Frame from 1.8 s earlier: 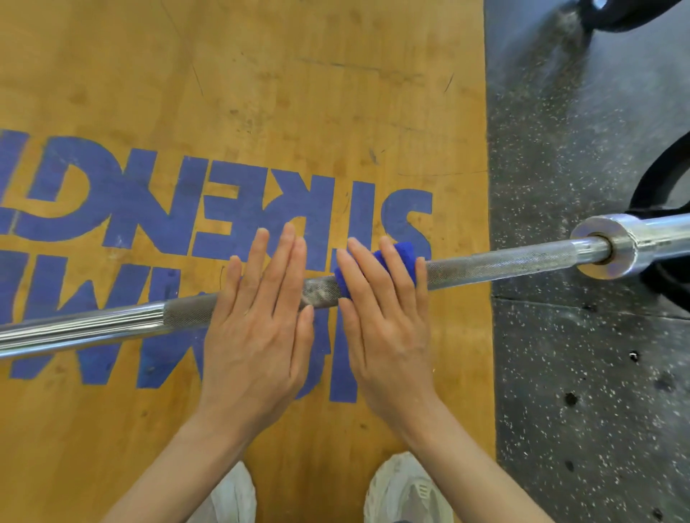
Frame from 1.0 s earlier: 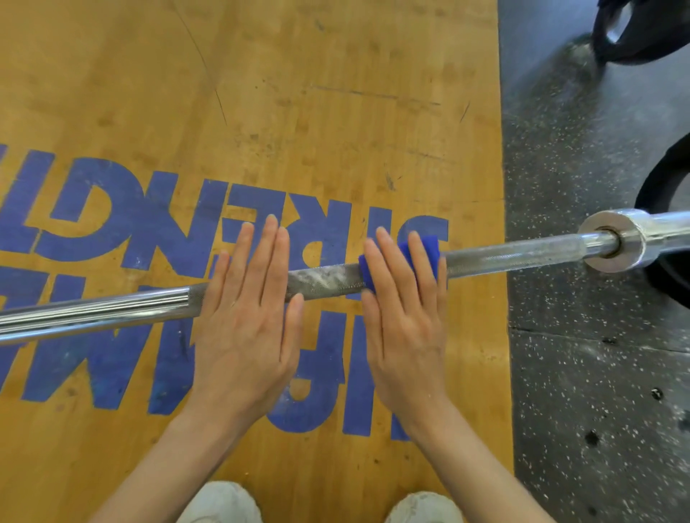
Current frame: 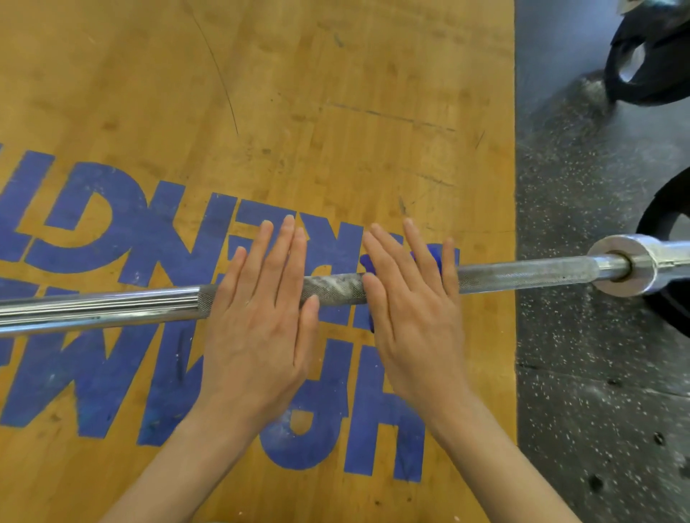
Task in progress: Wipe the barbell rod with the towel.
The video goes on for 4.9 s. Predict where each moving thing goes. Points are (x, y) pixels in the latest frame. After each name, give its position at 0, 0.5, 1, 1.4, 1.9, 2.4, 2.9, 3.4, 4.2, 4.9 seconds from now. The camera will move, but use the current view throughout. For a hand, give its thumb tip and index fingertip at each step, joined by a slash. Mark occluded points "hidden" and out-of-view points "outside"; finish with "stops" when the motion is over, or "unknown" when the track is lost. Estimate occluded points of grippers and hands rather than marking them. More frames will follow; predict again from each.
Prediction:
blue towel: (410, 272) (409, 266) (399, 234) (398, 203) (390, 175) (389, 161) (393, 154) (364, 127) (385, 94) (386, 110)
steel barbell: (336, 290) (337, 275) (333, 246) (329, 211) (328, 184) (327, 169) (327, 155) (320, 137) (324, 102) (326, 111)
left hand: (305, 289)/(292, 228) (315, 272)/(293, 214) (324, 237)/(297, 193) (314, 206)/(302, 161) (308, 200)/(303, 144) (309, 180)/(304, 131) (308, 164)/(301, 124) (305, 137)/(297, 111) (300, 86)/(295, 86) (298, 99)/(296, 98)
right hand: (379, 268)/(373, 236) (381, 266)/(385, 221) (379, 211)/(371, 198) (374, 201)/(376, 169) (371, 167)/(371, 138) (368, 159)/(373, 124) (377, 147)/(380, 121) (345, 136)/(352, 95) (365, 86)/(373, 52) (362, 88)/(372, 73)

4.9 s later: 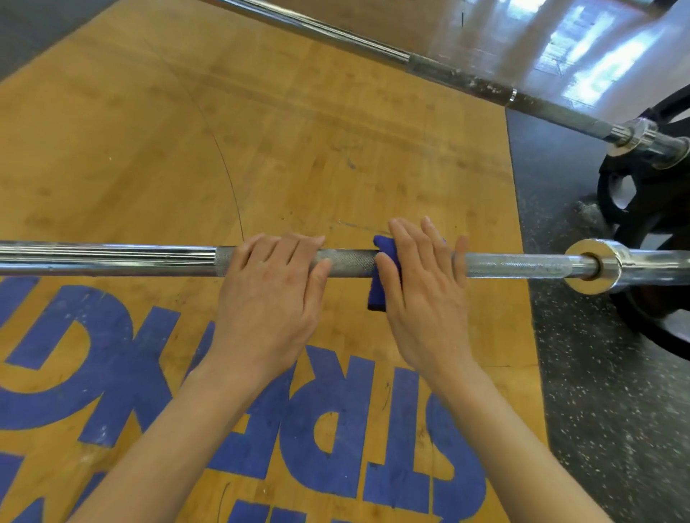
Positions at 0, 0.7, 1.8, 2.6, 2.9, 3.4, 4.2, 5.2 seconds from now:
blue towel: (410, 265) (411, 329) (462, 499) outside outside outside outside outside
steel barbell: (345, 263) (348, 332) outside outside outside outside outside outside
left hand: (318, 257)/(314, 244) (325, 349)/(320, 296) outside/(289, 438) outside/(280, 503) outside/(282, 499) outside/(277, 487) outside/(285, 505) outside/(286, 500)
right hand: (386, 248)/(393, 223) (384, 305)/(379, 318) (440, 451)/(441, 489) outside/(443, 511) outside/(424, 492) outside/(363, 484) outside/(343, 491) outside/(338, 461)

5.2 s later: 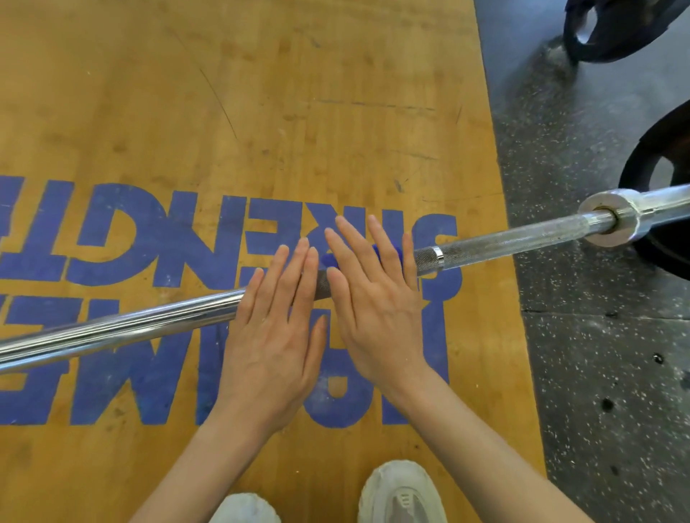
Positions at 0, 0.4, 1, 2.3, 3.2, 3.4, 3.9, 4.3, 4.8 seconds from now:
blue towel: (364, 265) (360, 269) (398, 264) (355, 191) (350, 150) (356, 149) (314, 126) (343, 114) (316, 123)
steel barbell: (325, 283) (320, 281) (335, 280) (312, 212) (303, 171) (303, 165) (284, 146) (294, 126) (284, 129)
left hand: (319, 307)/(306, 248) (314, 302)/(303, 246) (316, 304)/(307, 246) (298, 217)/(287, 178) (288, 186)/(276, 136) (285, 180)/(272, 132) (280, 154)/(268, 117) (276, 131)/(268, 101) (273, 135)/(265, 106)
right hand: (343, 261)/(338, 229) (342, 266)/(342, 250) (386, 248)/(374, 243) (339, 201)/(336, 169) (334, 156)/(332, 129) (347, 155)/(348, 123) (306, 142)/(304, 103) (337, 114)/(337, 84) (314, 118)/(310, 95)

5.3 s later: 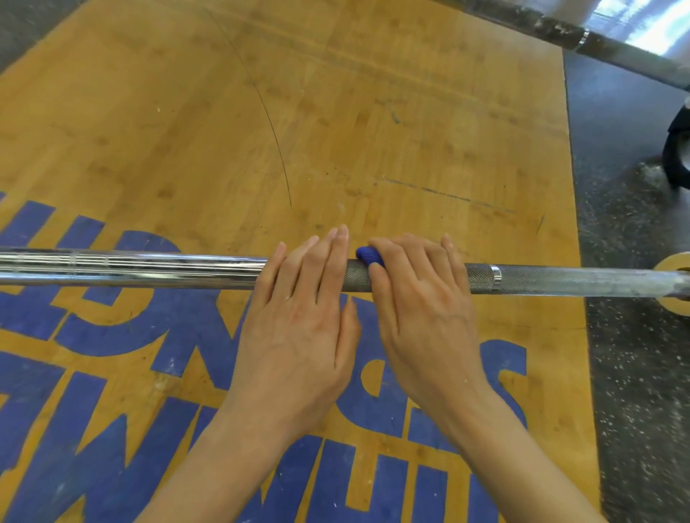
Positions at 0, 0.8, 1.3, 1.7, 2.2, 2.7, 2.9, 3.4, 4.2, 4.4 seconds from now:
blue towel: (399, 270) (413, 382) (439, 490) outside outside outside outside outside (399, 504) outside
steel barbell: (357, 275) (359, 394) (366, 494) outside outside outside outside outside outside outside
left hand: (341, 296)/(333, 232) (338, 409)/(328, 338) (343, 522)/(332, 420) outside/(326, 492) outside outside outside outside/(307, 514) outside/(253, 451) outside/(249, 455)
right hand: (383, 261)/(376, 246) (394, 368)/(380, 364) (429, 477)/(411, 444) outside/(378, 516) outside outside outside outside (382, 494)/(370, 438) outside/(362, 442)

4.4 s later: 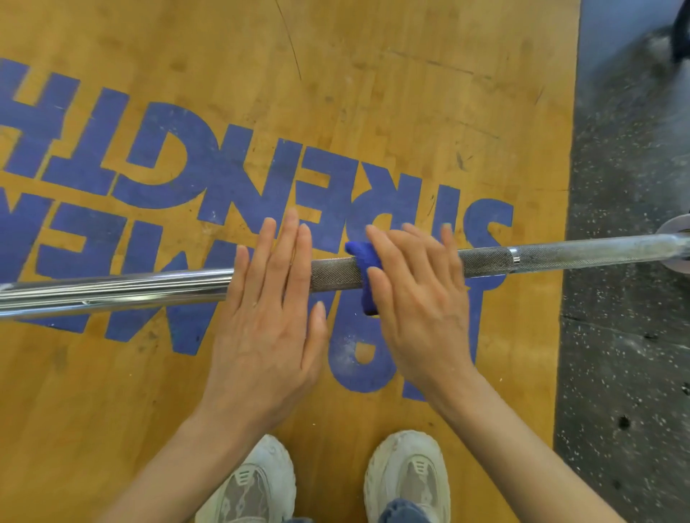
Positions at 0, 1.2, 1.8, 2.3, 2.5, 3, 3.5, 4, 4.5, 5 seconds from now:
blue towel: (388, 271) (344, 283) (373, 262) (339, 244) (357, 234) (367, 202) (335, 163) (357, 127) (360, 109) (329, 78)
steel barbell: (339, 274) (295, 288) (310, 276) (290, 259) (300, 246) (300, 213) (287, 179) (297, 146) (299, 120) (285, 88)
left hand: (316, 293)/(300, 222) (287, 324)/(266, 250) (294, 315)/(266, 244) (285, 283)/(276, 218) (286, 267)/(279, 206) (285, 231)/(273, 173) (283, 186)/(272, 144) (279, 137)/(275, 113) (281, 107)/(275, 87) (279, 60)/(269, 60)
right hand: (385, 258)/(380, 228) (336, 281)/(337, 247) (349, 252)/(349, 235) (315, 242)/(313, 216) (343, 228)/(347, 193) (352, 197)/(362, 161) (314, 167)/(320, 132) (334, 126)/(342, 101) (345, 108)/(360, 67) (325, 78)/(330, 36)

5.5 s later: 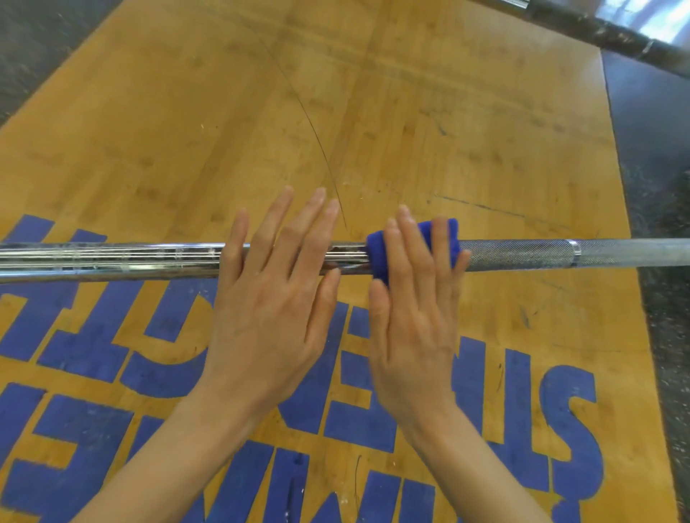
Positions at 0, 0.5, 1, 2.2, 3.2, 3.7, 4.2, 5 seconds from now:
blue towel: (413, 249) (432, 231) (423, 236) (434, 374) (430, 501) outside outside outside
steel barbell: (349, 258) (355, 234) (355, 232) (366, 369) outside outside outside outside
left hand: (329, 259)/(327, 199) (335, 240)/(324, 193) (339, 246)/(324, 206) (352, 381)/(341, 329) outside/(340, 465) outside/(322, 512) outside outside/(333, 475)
right hand: (389, 270)/(399, 217) (422, 233)/(429, 190) (412, 215)/(401, 201) (412, 325)/(429, 352) (381, 462)/(408, 466) outside outside (414, 512)/(409, 487)

